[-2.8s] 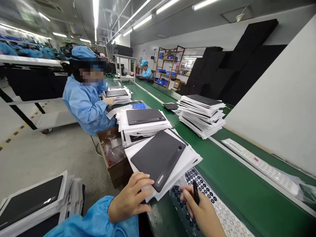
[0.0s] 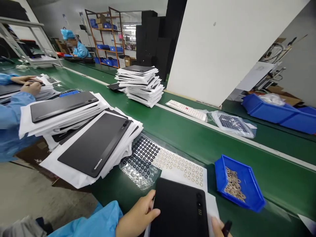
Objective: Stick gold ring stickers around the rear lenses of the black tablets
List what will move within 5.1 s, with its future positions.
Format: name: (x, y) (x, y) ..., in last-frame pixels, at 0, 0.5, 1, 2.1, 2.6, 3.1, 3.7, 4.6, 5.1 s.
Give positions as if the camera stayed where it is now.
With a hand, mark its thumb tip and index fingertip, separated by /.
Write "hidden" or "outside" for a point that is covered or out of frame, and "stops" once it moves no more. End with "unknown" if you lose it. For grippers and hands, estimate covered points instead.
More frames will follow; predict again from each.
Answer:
black tablet with white protective sheet: hidden (170, 206) (171, 214) stops
black tweezers: hidden hidden (221, 201) (209, 181) (209, 196) (210, 198) (210, 198) (211, 203) (272, 200)

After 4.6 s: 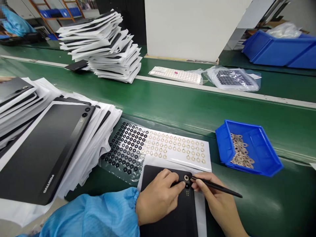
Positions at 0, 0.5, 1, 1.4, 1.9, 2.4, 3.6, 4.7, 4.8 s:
black tweezers: (216, 186) (310, 172) (200, 156) (141, 152) (139, 163) (190, 169) (196, 176) (202, 216) (201, 217)
left hand: (175, 189)/(186, 185) (172, 190)/(185, 186) (123, 145)/(131, 142) (129, 149)/(134, 148) (128, 151)/(133, 149) (131, 162)/(137, 162) (147, 195)/(152, 195) (176, 185)/(179, 186) (183, 180)/(185, 181)
right hand: (195, 178)/(193, 178) (271, 158)/(262, 156) (170, 155)/(171, 153) (135, 153)/(134, 158) (143, 161)/(134, 166) (172, 169)/(177, 175) (180, 175)/(188, 181) (213, 206)/(190, 187) (213, 207)/(190, 188)

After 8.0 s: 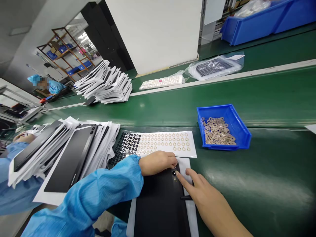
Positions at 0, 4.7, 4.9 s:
black tablet with white protective sheet: (72, 158) (155, 188) (155, 186)
black tweezers: (187, 198) hidden (196, 169)
left hand: (173, 167)/(173, 169) (137, 201)/(141, 181) (146, 182)/(147, 173)

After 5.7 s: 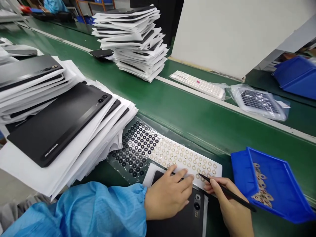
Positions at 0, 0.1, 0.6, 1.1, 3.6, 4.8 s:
black tweezers: (227, 192) (226, 191) (242, 221) (236, 218) (189, 206) (142, 173)
gold ring sticker: (198, 176) (198, 176) (202, 199) (198, 198) hidden hidden
left hand: (192, 200)/(193, 183) (192, 200)/(193, 183) (190, 200)/(191, 197) (191, 205)/(189, 202) (134, 165)/(140, 166) (135, 178)/(136, 170)
right hand: (210, 179)/(209, 181) (209, 178)/(208, 180) (223, 205)/(218, 206) (217, 203)/(213, 207) (166, 191)/(158, 190) (143, 172)/(139, 176)

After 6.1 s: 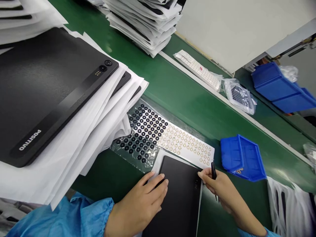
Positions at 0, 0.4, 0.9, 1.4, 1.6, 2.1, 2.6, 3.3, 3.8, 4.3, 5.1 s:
black tweezers: (214, 176) (214, 173) (201, 194) (194, 191) (193, 191) (193, 191) (194, 191) (196, 192) (195, 191) (194, 190) (199, 193)
left hand: (164, 203)/(169, 190) (164, 203)/(171, 192) (198, 177)/(199, 180) (201, 174)/(202, 179) (201, 173)/(202, 179) (202, 174)/(203, 178) (200, 174)/(202, 179) (201, 174)/(201, 177) (202, 174)/(203, 180) (203, 174)/(203, 180) (200, 171)/(203, 175)
right hand: (196, 171)/(203, 178) (201, 177)/(206, 180) (199, 193)/(202, 177) (191, 191)/(198, 174) (191, 191)/(198, 174) (191, 192)/(197, 174) (193, 190)/(198, 174) (194, 190)/(200, 175) (193, 189)/(200, 175) (192, 190)/(199, 174) (197, 191)/(201, 176)

